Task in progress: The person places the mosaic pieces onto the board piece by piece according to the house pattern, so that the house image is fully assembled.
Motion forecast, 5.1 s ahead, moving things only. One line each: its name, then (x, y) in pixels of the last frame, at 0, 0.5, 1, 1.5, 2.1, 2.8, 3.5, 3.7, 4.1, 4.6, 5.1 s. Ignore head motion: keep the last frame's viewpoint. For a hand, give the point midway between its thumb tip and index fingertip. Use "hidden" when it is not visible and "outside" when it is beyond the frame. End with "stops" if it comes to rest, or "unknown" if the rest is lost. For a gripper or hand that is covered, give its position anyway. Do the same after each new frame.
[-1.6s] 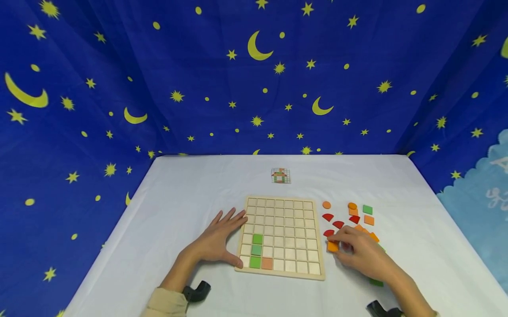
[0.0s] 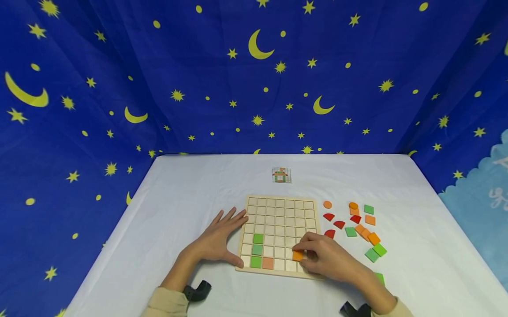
orange square tile: (298, 255) (290, 258) (282, 261) stops
right hand: (295, 257) (288, 259) (279, 264) (276, 264) (276, 266) (305, 248) (335, 235) (342, 235) (348, 236) (347, 237) (344, 240)

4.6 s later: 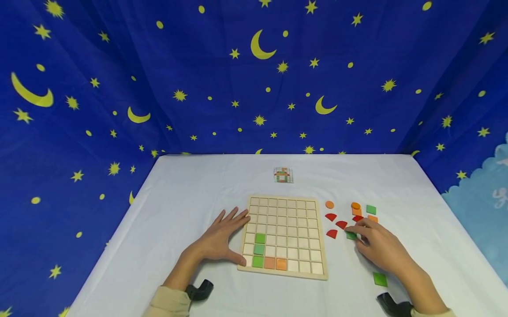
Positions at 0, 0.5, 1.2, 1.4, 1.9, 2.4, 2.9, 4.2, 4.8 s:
mint green square tile: (352, 236) (348, 238) (336, 242) (332, 245) (320, 251) (310, 255) (301, 262) (294, 265) (294, 265)
right hand: (349, 237) (346, 240) (335, 243) (331, 244) (317, 252) (309, 257) (300, 263) (293, 268) (316, 260)

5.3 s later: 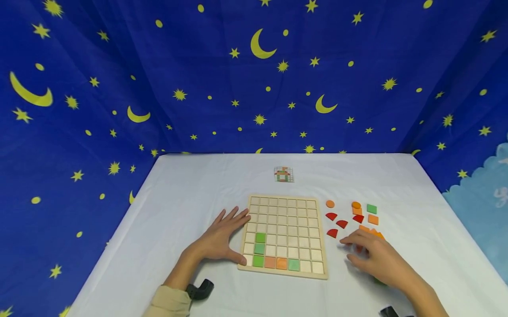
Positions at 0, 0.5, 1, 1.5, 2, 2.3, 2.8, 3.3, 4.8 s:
bright green square tile: (379, 283) (379, 283) (379, 283) (379, 283) (378, 273) (370, 267) (354, 257) (339, 252) (306, 248)
right hand: (342, 252) (361, 252) (374, 263) (376, 277) (373, 275) (367, 269) (350, 260) (334, 254) (302, 249)

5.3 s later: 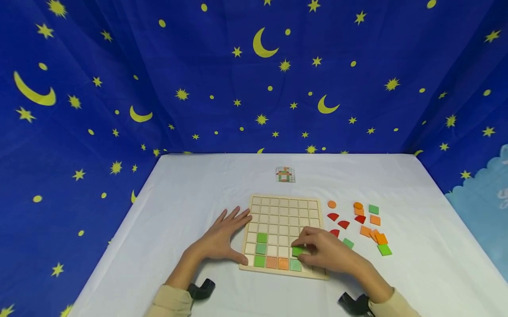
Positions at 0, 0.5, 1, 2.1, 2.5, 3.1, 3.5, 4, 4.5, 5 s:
mint green square tile: (348, 244) (348, 244) (348, 244) (348, 244) (348, 244) (346, 244) (339, 243) (331, 242) (329, 236) (317, 236)
right hand: (294, 253) (291, 254) (295, 253) (337, 248) (346, 248) (344, 246) (337, 245) (331, 243) (328, 236) (318, 236)

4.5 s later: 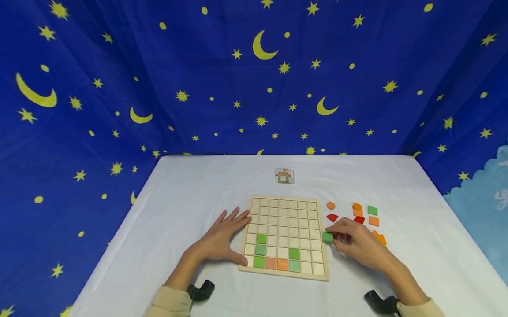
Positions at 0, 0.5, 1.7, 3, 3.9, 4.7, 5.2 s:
mint green square tile: (328, 237) (316, 237) (293, 242) stops
light orange square tile: (364, 231) (364, 231) (364, 231) (364, 231) (364, 231) (362, 233) (353, 232)
right hand: (327, 237) (317, 237) (294, 243) (326, 236) (358, 231) (360, 234) (350, 234)

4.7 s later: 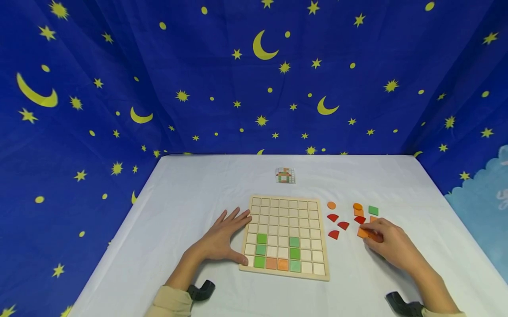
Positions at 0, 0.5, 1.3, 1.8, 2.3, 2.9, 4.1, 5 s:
light orange square tile: (363, 233) (353, 232) (328, 233) (316, 233) (308, 233) (297, 232) stops
right hand: (360, 234) (351, 233) (325, 233) (314, 234) (305, 234) (294, 233) (304, 228) (329, 223)

